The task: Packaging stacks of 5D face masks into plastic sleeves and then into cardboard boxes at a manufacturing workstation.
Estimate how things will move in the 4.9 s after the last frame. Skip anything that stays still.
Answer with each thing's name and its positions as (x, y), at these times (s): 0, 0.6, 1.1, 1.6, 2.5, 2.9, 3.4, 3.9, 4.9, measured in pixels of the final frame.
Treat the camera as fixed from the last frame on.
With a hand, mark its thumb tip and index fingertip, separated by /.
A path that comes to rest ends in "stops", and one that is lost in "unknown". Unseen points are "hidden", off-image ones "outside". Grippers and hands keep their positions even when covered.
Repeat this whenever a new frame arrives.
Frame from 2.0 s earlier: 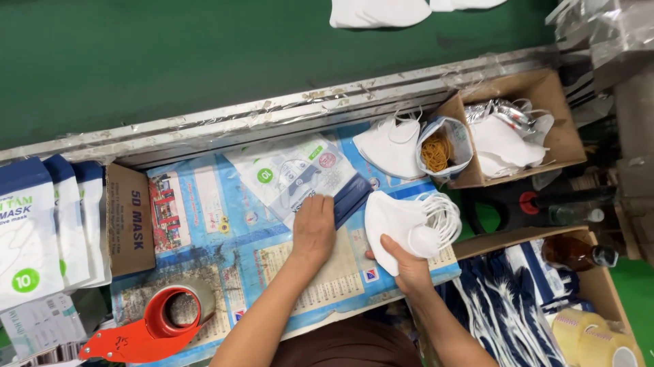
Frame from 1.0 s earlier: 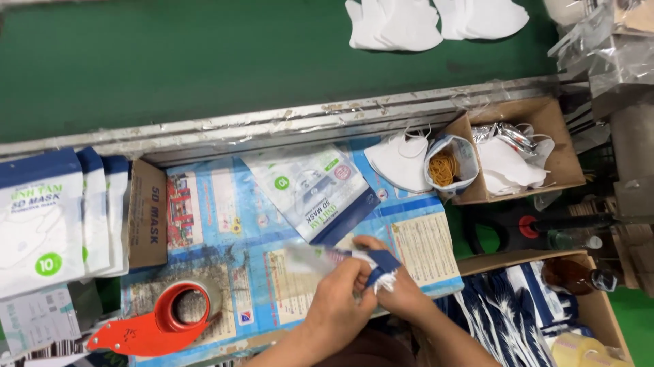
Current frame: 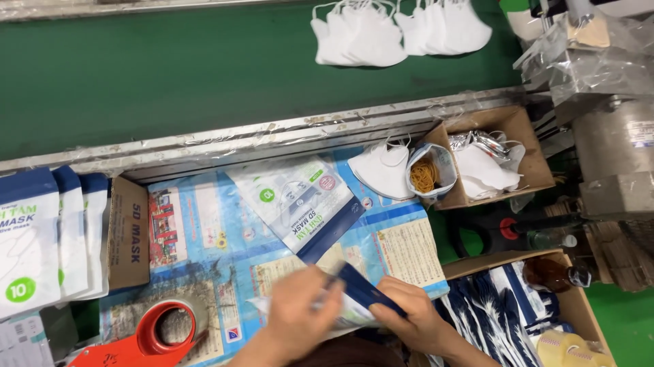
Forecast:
printed plastic mask sleeve: (349, 302) (276, 257) (211, 234) (209, 229) (201, 232) stops
stack of white masks: (446, 29) (446, 29) (446, 29) (376, 19) (386, 289) (313, 281) (319, 296) (349, 325) (377, 247)
left hand: (346, 290)/(336, 293) (253, 250)/(244, 233) (207, 245)/(177, 223) (244, 257)/(226, 245) (253, 312)/(297, 264) (295, 317)/(304, 275) (315, 305)/(306, 268) (335, 319)/(339, 296) (324, 239)/(327, 231)
right hand: (370, 308)/(373, 305) (337, 250)/(330, 238) (219, 121)/(220, 69) (373, 54)/(381, 36) (345, 291)/(339, 258) (340, 306)/(337, 279) (337, 306)/(334, 269) (344, 312)/(337, 288) (359, 257)/(356, 240)

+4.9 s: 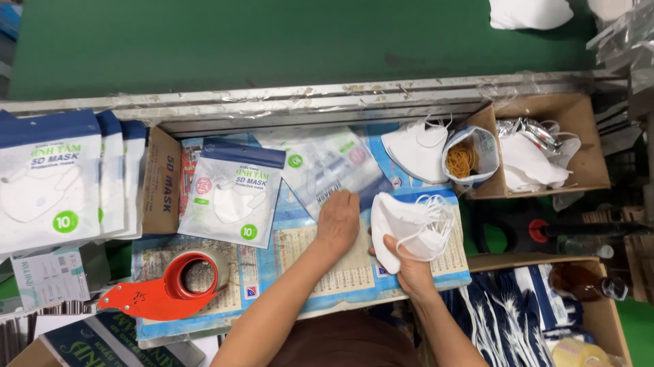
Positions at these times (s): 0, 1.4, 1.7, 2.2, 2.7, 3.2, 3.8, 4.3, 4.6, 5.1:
stack of white masks: (409, 228) (423, 231) (396, 257) hidden hidden hidden hidden hidden hidden hidden
printed plastic mask sleeve: (332, 173) (354, 189) (364, 229) (388, 270) (392, 278) (385, 295) (389, 258) (243, 192) (227, 193) (227, 193)
left hand: (351, 215)/(355, 207) (383, 244)/(381, 234) (394, 273)/(388, 257) (404, 292)/(397, 240) (389, 273)/(380, 270) (391, 279)/(385, 274) (356, 252)/(347, 234) (230, 197)/(190, 167) (291, 209)/(271, 184) (323, 232)/(289, 204)
right hand: (386, 237)/(384, 220) (400, 244)/(394, 229) (377, 268)/(380, 242) (388, 279)/(394, 274) (401, 273)/(404, 237) (393, 288)/(392, 282) (448, 262)/(438, 252) (367, 286)/(366, 274) (357, 265)/(353, 237) (357, 73)/(388, 34)

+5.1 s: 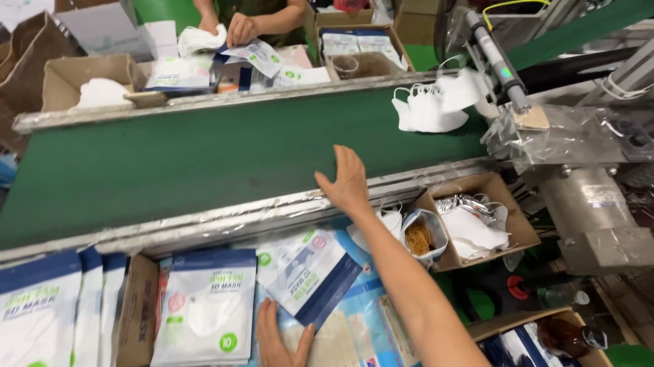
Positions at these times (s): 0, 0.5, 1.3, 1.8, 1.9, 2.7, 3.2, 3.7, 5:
stack of white masks: (429, 112) (429, 112) (336, 118) (319, 350) (325, 365) outside outside (402, 294) (390, 315)
printed plastic mask sleeve: (309, 275) (309, 275) (309, 275) (309, 275) (309, 275) (309, 275) (309, 275) (318, 264) (329, 269)
left hand: (309, 326)/(271, 301) (326, 313)/(300, 276) (310, 305)/(278, 278) outside/(325, 346) outside/(326, 350) outside outside/(361, 354) (340, 311)/(338, 302) (351, 296)/(347, 294)
right hand: (319, 175)/(338, 145) (318, 179)/(336, 148) (353, 146)/(351, 129) outside/(355, 316) outside/(346, 324) outside/(352, 348) outside/(353, 365) (389, 314)/(380, 303) (370, 333)/(367, 325)

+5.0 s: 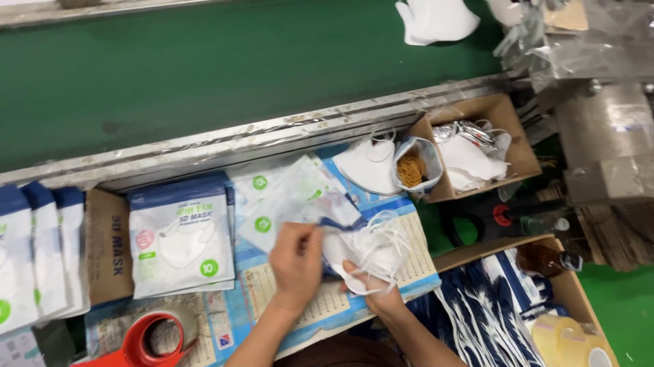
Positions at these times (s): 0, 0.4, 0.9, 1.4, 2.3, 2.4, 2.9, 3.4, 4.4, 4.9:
stack of white masks: (366, 255) (405, 276) hidden hidden hidden hidden hidden hidden hidden hidden
printed plastic mask sleeve: (301, 209) (323, 228) (333, 310) (321, 316) (285, 257) (224, 233) (197, 226) (328, 207) (358, 243) hidden
stack of filled mask packs: (25, 257) (25, 257) (25, 257) (25, 257) (25, 257) (25, 257) (25, 257) (6, 261) (258, 246) (374, 280)
left hand: (326, 236)/(321, 235) (349, 283)/(338, 266) (378, 338)/(376, 316) (328, 294)/(324, 283) (257, 253)/(233, 236) (213, 241)/(174, 224) (175, 248)/(145, 234) (85, 253)/outside (219, 281)/(220, 248) outside/(298, 276)
right hand: (349, 267)/(347, 259) (366, 281)/(362, 265) (370, 318)/(356, 304) (346, 298)/(342, 272) (356, 277)/(342, 260) (320, 286)/(307, 263) (194, 248)/(196, 231) (333, 208)/(309, 208) (358, 249)/(337, 235) (391, 342)/(391, 296)

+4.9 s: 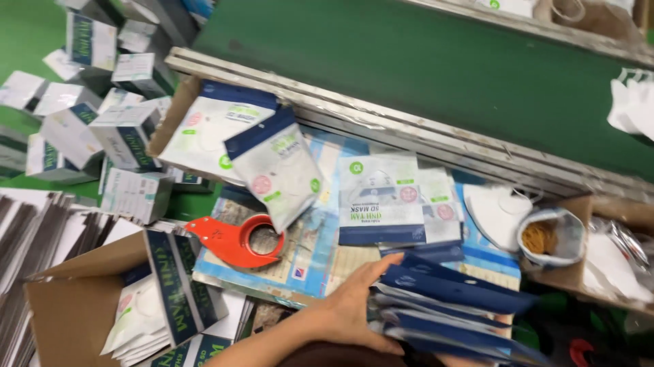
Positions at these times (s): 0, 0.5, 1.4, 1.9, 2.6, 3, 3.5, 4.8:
stack of filled mask packs: (445, 311) (323, 281) hidden hidden hidden hidden hidden hidden
stack of white masks: (634, 106) (634, 106) (634, 106) (509, 107) (482, 318) (401, 299) (410, 288) (455, 302)
printed plastic mask sleeve: (381, 199) (381, 199) (381, 199) (381, 199) (381, 199) (381, 199) (378, 174) (404, 210)
left hand: (396, 359)/(399, 259) (302, 301)/(294, 266) unknown
right hand: outside/(445, 338) (411, 298)/(405, 270) (473, 106)/(528, 61) (512, 147)/(522, 121) (417, 332)/(418, 297) (394, 312)/(402, 281) (400, 300)/(404, 285) (406, 309)/(431, 295)

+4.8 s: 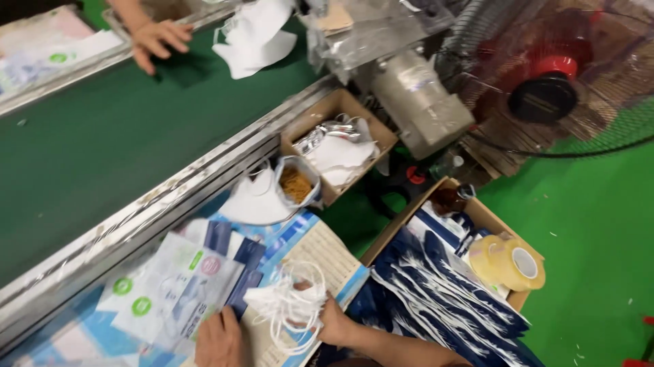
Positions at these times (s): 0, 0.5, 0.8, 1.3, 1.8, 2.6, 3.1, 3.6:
stack of white masks: (288, 304) (249, 297) (252, 285) (258, 295) (255, 299) (269, 277) (315, 279) (293, 277)
printed plastic mask sleeve: (189, 291) (182, 290) (170, 304) (168, 321) (177, 316) (199, 309) (173, 297) (170, 313)
left hand: (235, 321)/(229, 309) (238, 318)/(222, 304) (233, 330)/(216, 319) (234, 334)/(226, 324) (238, 333)/(233, 327) (232, 325)/(225, 324) (224, 316)/(215, 304) (245, 314)/(234, 310)
right hand: (294, 327)/(297, 293) (254, 323)/(245, 299) (258, 307)/(250, 293) (258, 316)/(250, 299) (258, 320)/(250, 303) (262, 310)/(256, 290) (287, 295)/(278, 282) (281, 298)/(274, 280)

